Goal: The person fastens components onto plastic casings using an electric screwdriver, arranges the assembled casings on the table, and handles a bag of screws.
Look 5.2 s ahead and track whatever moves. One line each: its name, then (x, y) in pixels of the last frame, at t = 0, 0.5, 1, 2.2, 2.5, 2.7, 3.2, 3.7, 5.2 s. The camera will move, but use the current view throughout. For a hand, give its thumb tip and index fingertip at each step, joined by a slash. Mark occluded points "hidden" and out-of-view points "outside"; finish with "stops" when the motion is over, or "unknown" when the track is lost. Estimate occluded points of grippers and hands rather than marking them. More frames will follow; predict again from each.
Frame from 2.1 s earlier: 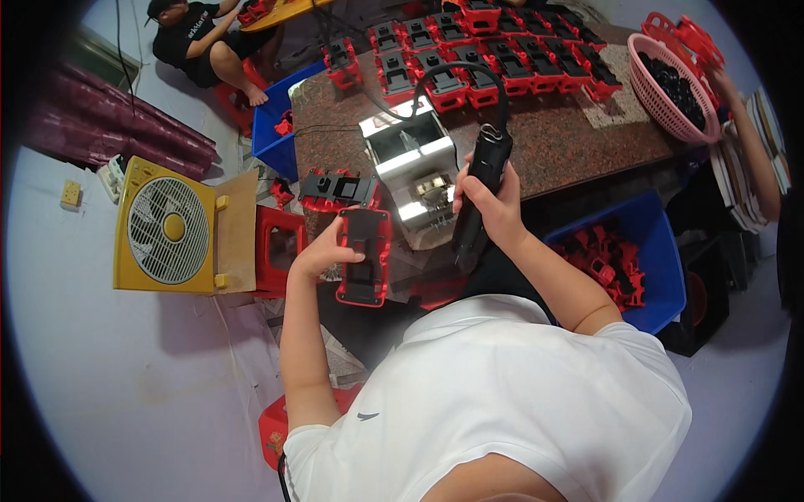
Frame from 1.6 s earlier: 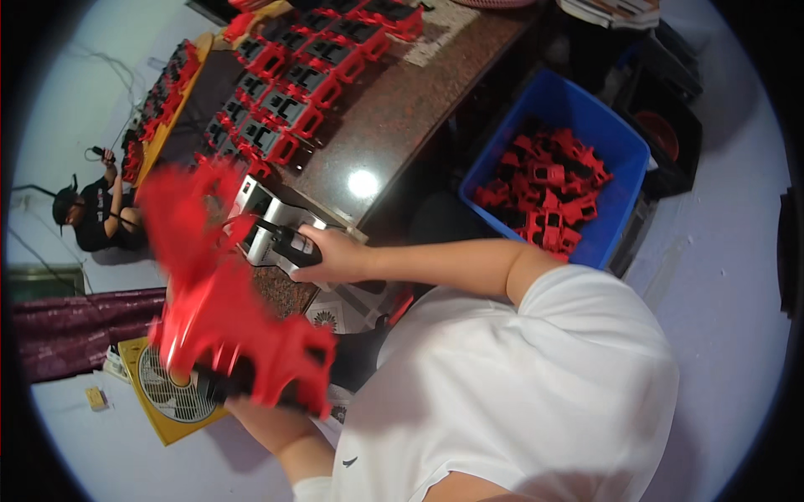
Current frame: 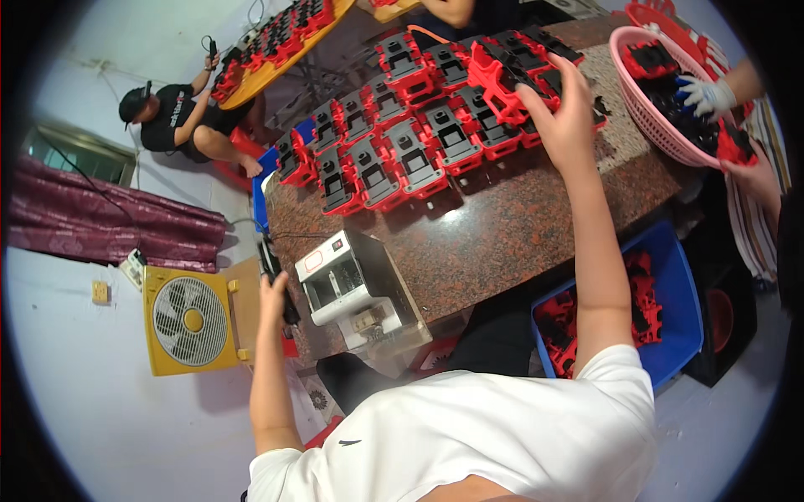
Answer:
black electric screwdriver: (276, 282) (292, 295) (307, 307) (307, 307) (307, 307) hidden hidden hidden hidden
red and black casing: (502, 78) (511, 71) (441, 225) (426, 258) (405, 268) (407, 265) (426, 290) stops
red and black casing: (404, 63) (404, 63) hidden (420, 51) (455, 154) (467, 242) (462, 245) (462, 245) hidden
red and black casing: (413, 157) (413, 157) (413, 157) (413, 157) (413, 157) (413, 157) (417, 149) (436, 152) (489, 200)
red and black casing: (451, 136) (451, 136) (451, 136) (451, 136) (451, 136) (451, 136) (451, 136) (477, 133) (521, 172)
red and black casing: hidden (492, 116) (492, 116) (492, 116) (492, 116) (492, 116) (492, 116) (515, 120) (551, 150)
red and black casing: hidden hidden hidden (530, 104) (530, 104) (530, 104) (530, 104) (552, 111) (573, 123)
red and black casing: (576, 104) (576, 104) (576, 104) (576, 104) (576, 104) (576, 104) (568, 104) (584, 115) (611, 115)
left hand: (284, 270)/(280, 269) (322, 280)/(316, 269) (307, 282)/(296, 270) (463, 295)/(470, 273) (444, 301)/(450, 280) (447, 307)/(455, 286) (438, 182)/(417, 145) (447, 180)/(441, 156) (509, 236)/(495, 219)
right hand: (523, 91)/(553, 60) (515, 101)/(535, 76) (481, 258)/(490, 219) (402, 79)/(419, 59) (476, 197)/(484, 165) (479, 291)/(486, 258) (548, 101)/(574, 78) (580, 113)/(588, 90) (562, 188)/(545, 168)

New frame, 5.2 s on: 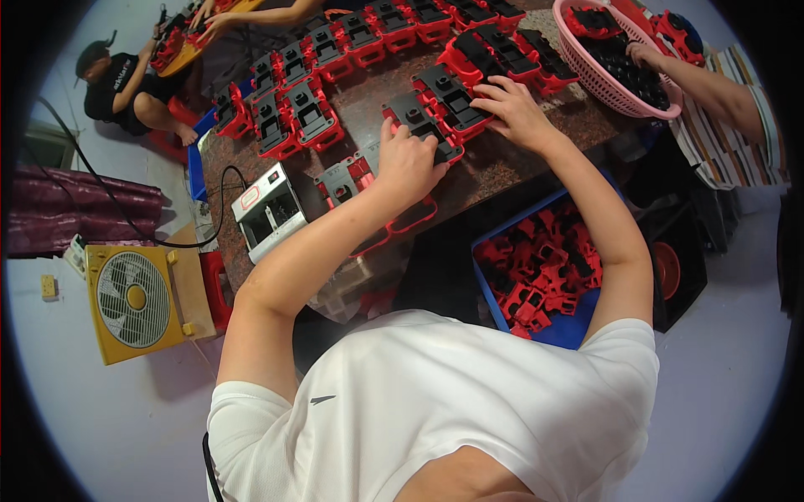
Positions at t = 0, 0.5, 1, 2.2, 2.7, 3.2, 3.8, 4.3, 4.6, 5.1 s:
red and black casing: hidden (381, 176) (392, 190) stops
red and black casing: (421, 129) (422, 142) (428, 150) (434, 163) stops
red and black casing: (452, 100) (470, 131) (478, 141) stops
red and black casing: (469, 60) (469, 60) (469, 60) (469, 60) (485, 51) (466, 54) (406, 70) (376, 83) (386, 92) (386, 92)
red and black casing: (505, 53) (505, 53) (505, 53) (542, 109) (521, 125) (521, 125) (528, 129) (514, 123) stops
red and black casing: (546, 59) (546, 59) (546, 59) (546, 59) (546, 59) (546, 59) (546, 59) (546, 59) (546, 59) (469, 60)
red and black casing: (310, 115) (310, 115) (310, 115) (310, 115) (310, 115) (310, 115) (310, 115) (310, 115) (319, 114) (326, 107)
left hand: (443, 165)/(427, 149) (423, 236)/(423, 175) (453, 192)/(444, 170) (523, 81)/(510, 78) (516, 92)/(521, 67) (480, 87)/(485, 63) (413, 94)/(399, 68) (384, 115)/(372, 91) (327, 98)/(319, 79) (297, 129)/(278, 123)
right hand: (494, 122)/(477, 102) (508, 159)/(493, 138) (515, 168)/(502, 148) (562, 124)/(559, 116) (547, 108)/(567, 98) (541, 80)/(566, 60) (532, 148)/(553, 135) (531, 167)/(530, 136) (534, 121)/(535, 92) (482, 67)/(485, 39)

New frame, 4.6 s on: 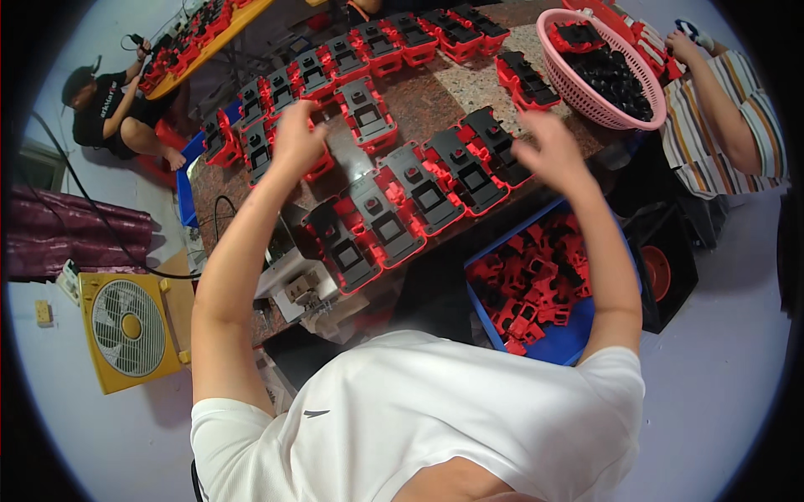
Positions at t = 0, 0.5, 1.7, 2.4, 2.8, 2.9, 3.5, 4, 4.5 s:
black electric screwdriver: hidden hidden hidden hidden hidden hidden hidden (226, 275) (252, 248)
red and black casing: (526, 80) (455, 82) (418, 106) stops
red and black casing: (259, 151) (275, 152) (299, 170) stops
red and black casing: (308, 144) (313, 135) (334, 145) stops
red and black casing: (411, 35) (411, 35) (411, 35) (422, 43) (442, 62) (443, 67) (438, 77) stops
red and black casing: (480, 25) (480, 25) (482, 20) (481, 26) (499, 44) (504, 55) (472, 70) stops
left hand: (315, 127)/(307, 107) (286, 159)/(267, 152) (341, 99)/(329, 94) (431, 66)/(428, 44) (451, 89)/(448, 67) (451, 96)/(449, 73) (430, 114)/(435, 86) (189, 294)/(196, 290) (266, 267)/(242, 250)
right hand: (521, 143)/(522, 115) (468, 89)/(470, 60) (478, 35)/(494, 23) (481, 36)/(494, 27) (489, 51)/(505, 39) (492, 61)/(512, 49) (475, 92)/(479, 63) (321, 107)/(312, 80) (285, 220)/(266, 187)

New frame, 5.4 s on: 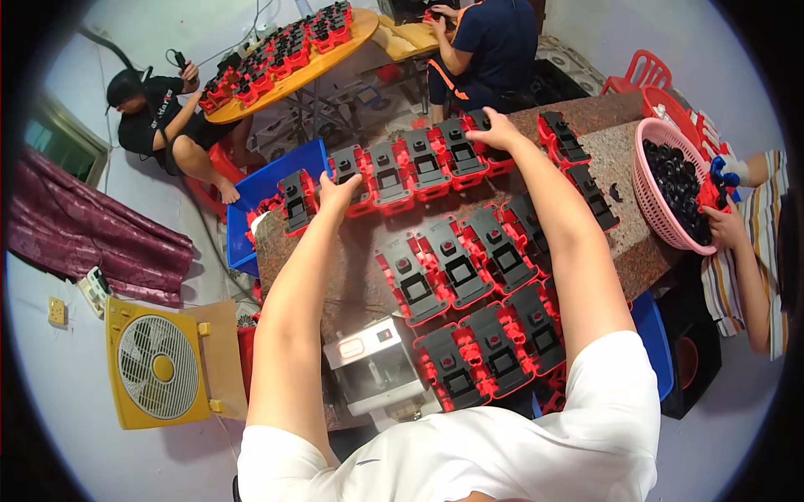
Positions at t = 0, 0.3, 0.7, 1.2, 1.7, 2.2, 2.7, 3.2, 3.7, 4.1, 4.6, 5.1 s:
black electric screwdriver: hidden hidden (312, 365) (312, 365) (312, 365) (312, 365) (312, 365) (312, 365) (323, 337) (310, 311) (342, 479) (490, 438)
red and black casing: (563, 138) (563, 138) (558, 134) (554, 131) (413, 159) (302, 247) (278, 212) (307, 228) (313, 232) stops
red and black casing: (297, 201) (297, 201) (297, 201) (297, 201) (311, 171) (250, 406) (292, 390) (302, 395) (323, 377) (321, 377) (311, 387) (315, 394)
row of five red and black casings: (423, 161) (427, 176) (420, 190) (426, 192) stops
left hand: (359, 180)/(324, 169) (366, 205)/(331, 187) (337, 212)/(313, 197) (323, 214)/(287, 197) (321, 216)/(272, 177) (262, 434)/(240, 411) (314, 414)/(282, 398) (324, 421)/(293, 401) (318, 384)/(302, 364) (313, 386)/(301, 367) (353, 409)/(342, 395) (295, 304)/(274, 286)
right hand: (470, 134)/(486, 106) (475, 152)/(482, 122) (495, 117)/(510, 102) (558, 141)/(574, 117) (436, 158)/(431, 130) (303, 252)/(310, 229) (274, 223)/(287, 208) (301, 223)/(315, 198) (307, 335)/(319, 319) (289, 311)/(304, 284) (306, 456)/(303, 411) (451, 461)/(463, 390)

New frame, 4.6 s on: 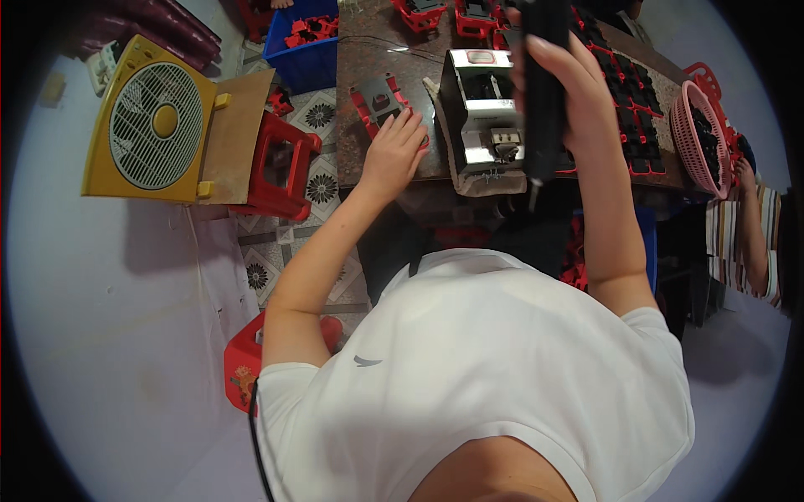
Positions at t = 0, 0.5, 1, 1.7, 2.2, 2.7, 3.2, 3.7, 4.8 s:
black electric screwdriver: (544, 94) (651, 112) (622, 115) (628, 136) (604, 143) (625, 163) (515, 119) (511, 93) (388, 69)
red and black casing: (421, 10) (421, 10) (394, 6) (388, 52) (395, 43) stops
red and black casing: (387, 113) (386, 124) (386, 124) (386, 124) (396, 127) (397, 133) (399, 135) (404, 127) (405, 137)
left hand: (426, 152)/(424, 126) (412, 25)/(388, 11) (408, 4)/(408, 8) (385, 45)/(385, 58) (391, 113)/(355, 94) (374, 138)/(353, 122) (382, 144)/(352, 128) (387, 137)/(357, 119) (385, 136)/(360, 119)
right hand: (532, 37)/(510, 21) (633, 115)/(630, 73) (608, 121)/(610, 84) (627, 140)/(615, 99) (599, 148)/(596, 127) (646, 143)/(622, 120) (506, 132)/(507, 104) (485, 91)/(496, 79) (388, 85)/(401, 46)

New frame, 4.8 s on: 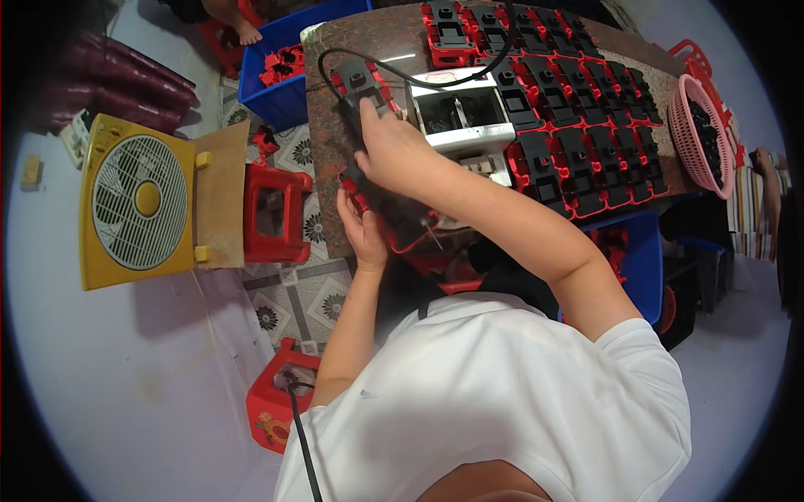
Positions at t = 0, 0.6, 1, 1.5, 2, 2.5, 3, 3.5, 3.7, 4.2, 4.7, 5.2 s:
black electric screwdriver: (362, 132) (511, 136) (565, 118) (393, 101) (475, 29) (513, 64) (548, 104) stops
red and black casing: (389, 211) (390, 205) (391, 202) (396, 199) (395, 200) (401, 198) (414, 207) stops
left hand: (369, 207)/(342, 184) (373, 227)/(341, 204) (369, 226)/(342, 200) (364, 212)/(347, 183) (362, 209)/(343, 183) (357, 200)/(341, 176) (239, 133)/(241, 130) (486, 264)/(498, 255) (424, 274)/(427, 269) (219, 395)/(214, 396) (191, 427)/(187, 430) (213, 415)/(208, 418)
right hand: (364, 154)/(372, 104) (488, 150)/(481, 122) (558, 94)/(534, 79) (436, 116)/(409, 75) (484, 58)/(499, 41) (516, 82)/(522, 70) (570, 255)/(574, 253) (553, 186)/(552, 187) (557, 171)/(558, 168) (570, 236)/(562, 232) (616, 278)/(607, 282) (601, 250)/(588, 250)

